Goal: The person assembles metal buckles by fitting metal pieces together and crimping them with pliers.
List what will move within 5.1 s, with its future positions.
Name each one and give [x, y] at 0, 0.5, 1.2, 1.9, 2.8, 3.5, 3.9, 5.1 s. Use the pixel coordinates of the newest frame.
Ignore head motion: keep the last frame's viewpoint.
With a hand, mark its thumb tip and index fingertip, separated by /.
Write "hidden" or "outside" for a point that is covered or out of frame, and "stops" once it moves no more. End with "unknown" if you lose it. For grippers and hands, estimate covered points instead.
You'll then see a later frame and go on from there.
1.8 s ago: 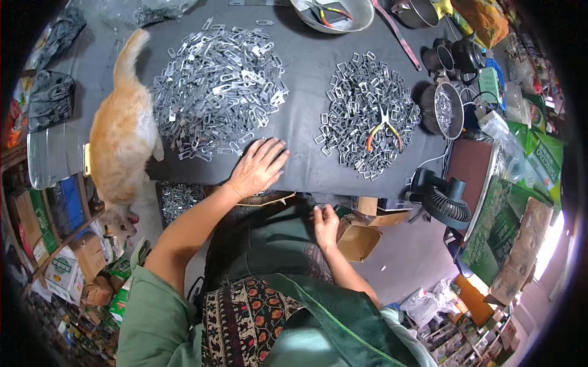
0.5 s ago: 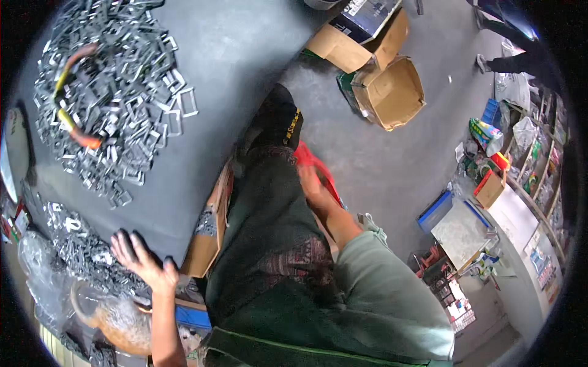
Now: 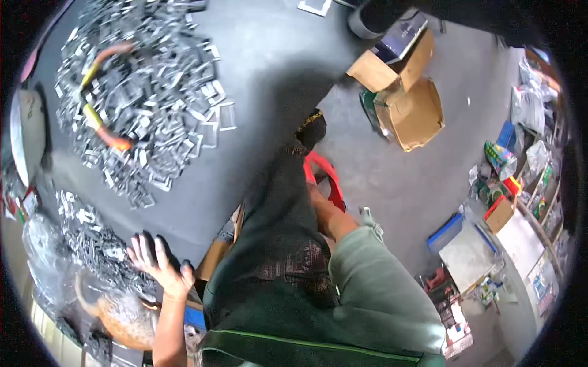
yellow-handled needle-nose pliers: [87, 95] [87, 95] [87, 95] [87, 95] [115, 45] [172, 196] [185, 209] [179, 201]
left hand: [187, 262]/[155, 235] [193, 250]/[146, 235] [203, 244]/[153, 234] [219, 251]/[162, 234] [210, 269]/[147, 241] [193, 280]/[143, 268] [106, 261]/[99, 263] [189, 295]/[182, 283]
right hand: [302, 173]/[310, 168] [306, 115]/[307, 108] [346, 147]/[348, 142] [233, 180]/[247, 166] [125, 65]/[124, 7] [184, 199]/[172, 174] [184, 203]/[175, 194] [184, 191]/[173, 195]

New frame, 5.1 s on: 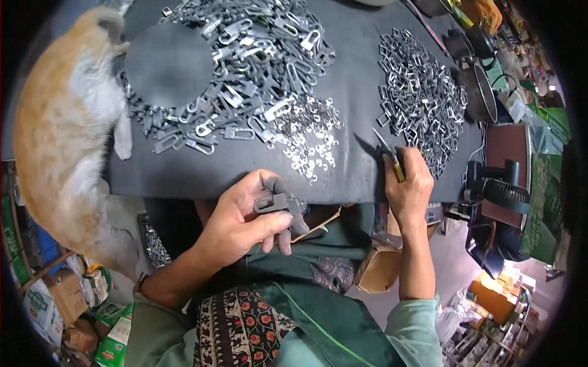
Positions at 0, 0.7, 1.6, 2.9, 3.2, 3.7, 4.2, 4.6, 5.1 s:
yellow-handled needle-nose pliers: [393, 160] [375, 207] [336, 215] [323, 252] [356, 193] [344, 181] [336, 220] [335, 227] [398, 165]
flat slotted metal buckle piece: [276, 203] [299, 214] [311, 236] [294, 245] [281, 235] [283, 237] [288, 232] [292, 234] hidden
rectangular metal buckle loop: hidden [348, 210] [325, 229] [312, 238] [296, 236] [301, 240] [307, 235] [314, 237] hidden
left hand: [286, 212]/[286, 194] [307, 218]/[310, 217] [303, 236]/[306, 229] [303, 254]/[306, 258] [283, 242]/[293, 231] [291, 249]/[292, 234] [296, 239]/[302, 234] [304, 241]/[309, 233] [264, 226]/[271, 213]
right hand: [390, 160]/[398, 155] [347, 212]/[349, 207] [321, 235]/[320, 233] [320, 254]/[329, 247] [360, 210]/[370, 185] [355, 198]/[361, 175] [363, 231]/[364, 204] [356, 238]/[361, 213] [389, 163]/[398, 158]

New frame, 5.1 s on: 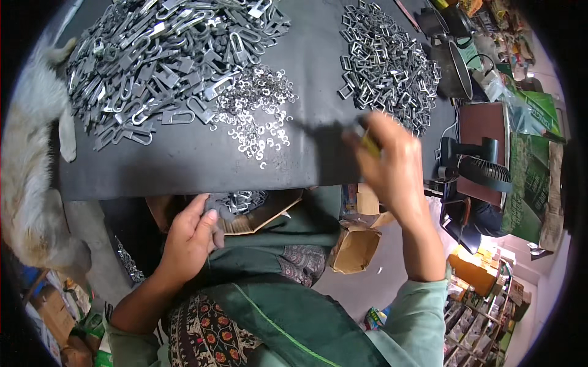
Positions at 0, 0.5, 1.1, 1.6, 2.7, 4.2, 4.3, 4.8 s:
yellow-handled needle-nose pliers: [366, 139] [353, 121] [306, 198] [310, 176] [297, 219] [319, 207] [331, 195] [344, 143]
flat slotted metal buckle piece: hidden [248, 219] [265, 216] [243, 226] [244, 227] [263, 203] [275, 197] [268, 136]
rectangular metal buckle loop: hidden hidden [279, 205] [257, 219] [256, 228] [279, 208] [293, 200] [288, 133]
left hand: [221, 217]/[227, 201] [249, 227]/[254, 212] [257, 222]/[260, 205] [244, 235]/[254, 218] [249, 235]/[255, 229] [265, 216]/[269, 200] [270, 207]/[277, 192] [280, 152]/[287, 141]
right hand: [356, 139]/[365, 132] [342, 133]/[354, 131] [280, 208]/[291, 212] [311, 199]/[324, 175] [303, 230]/[308, 199] [351, 207]/[346, 179] [348, 207]/[356, 168] [326, 160]/[339, 142]

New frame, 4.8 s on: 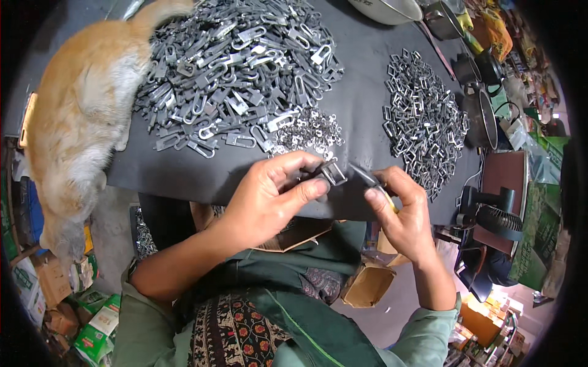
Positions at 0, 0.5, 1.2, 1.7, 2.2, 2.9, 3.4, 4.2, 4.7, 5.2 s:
yellow-handled needle-nose pliers: [377, 186] [393, 190] [341, 249] [340, 241] [336, 232] [377, 186] [354, 235] [353, 230] [346, 237] [339, 228]
flat slotted metal buckle piece: [317, 172] [297, 207] [313, 241] [310, 246] [314, 247] [299, 242] [301, 238] [303, 233] [302, 236] hidden
rectangular metal buckle loop: [334, 172] [317, 203] [332, 236] [323, 245] [322, 245] [312, 242] [311, 242] [314, 236] [313, 238] hidden
left hand: [326, 187]/[332, 179] [301, 214]/[305, 208] [313, 247]/[320, 236] [307, 249]/[310, 243] [300, 250]/[311, 235] [296, 250]/[312, 236] [302, 248]/[307, 239] [303, 239]/[311, 234] [299, 244]/[306, 232] [214, 89]/[209, 67]
right hand: [359, 199]/[372, 184] [389, 196]/[394, 183] [338, 255]/[355, 247] [327, 257]/[326, 248] [321, 247]/[320, 254] [377, 198]/[390, 186] [364, 241]/[372, 215] [364, 241]/[369, 212] [345, 249]/[356, 225] [342, 235]/[350, 216]

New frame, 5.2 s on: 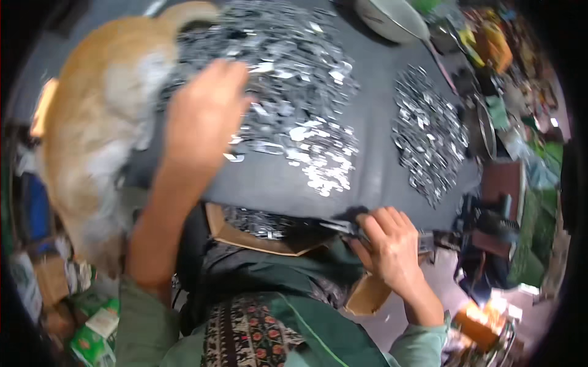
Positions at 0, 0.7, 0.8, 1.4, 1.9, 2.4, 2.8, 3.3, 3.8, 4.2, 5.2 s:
yellow-handled needle-nose pliers: [353, 232] [404, 179] [417, 180] [377, 227] [356, 245] [361, 207] [366, 194] [360, 233] [355, 247] [421, 197] [379, 230]
flat slotted metal buckle piece: hidden [194, 142] [200, 165] [318, 237] [320, 248] [309, 241] [312, 242] [315, 237] [320, 243] hidden hidden
flat slotted metal buckle piece: hidden hidden hidden hidden hidden hidden hidden hidden hidden [256, 233] [336, 242]
rectangular metal buckle loop: hidden hidden hidden [353, 232] [334, 243] [322, 237] [323, 243] [325, 240] [329, 245] hidden hidden
left hand: [244, 98]/[241, 77] [174, 167]/[193, 118] [195, 158]/[194, 135] [319, 231]/[317, 219] [321, 253]/[317, 254] [306, 244]/[317, 239] [310, 245]/[314, 238] [314, 242]/[320, 237] [315, 247]/[321, 245] [263, 239]/[268, 213] [337, 245]/[338, 244]
right hand: [355, 239]/[363, 222] [401, 178]/[411, 174] [410, 180]/[419, 179] [354, 238]/[356, 237] [335, 248]/[343, 243] [357, 228]/[371, 204] [374, 211]/[377, 187] [366, 246]/[377, 216] [361, 256]/[372, 239] [413, 196]/[420, 192] [361, 236]/[365, 236]

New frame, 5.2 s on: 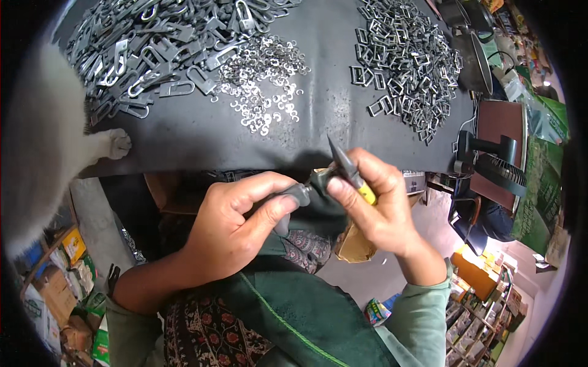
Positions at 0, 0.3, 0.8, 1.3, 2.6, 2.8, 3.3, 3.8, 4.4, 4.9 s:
yellow-handled needle-nose pliers: [352, 175] [337, 201] [322, 216] [334, 110] [315, 84] [325, 88] [319, 142] [309, 165] [348, 148] [369, 79]
flat slotted metal buckle piece: [292, 195] [292, 211] [290, 215] hidden hidden hidden [252, 159] [246, 172] hidden hidden
rectangular metal buckle loop: [321, 181] [310, 199] [301, 217] hidden hidden hidden [268, 159] [260, 171] hidden hidden
left hand: [292, 201]/[297, 197] [292, 214]/[304, 219] [289, 224]/[294, 211] [147, 129]/[165, 104] [79, 65]/[88, 21] [169, 100]/[199, 46] [248, 172]/[263, 162] [242, 177]/[257, 168] [151, 71]/[181, 43] [158, 72]/[169, 44]
right hand: [326, 185]/[334, 184] [318, 203]/[326, 197] [310, 226]/[329, 220] [333, 131]/[354, 107] [325, 96]/[335, 77] [336, 103]/[350, 80] [331, 164]/[338, 118] [318, 182]/[332, 151] [351, 150]/[363, 139] [374, 85]/[387, 85]

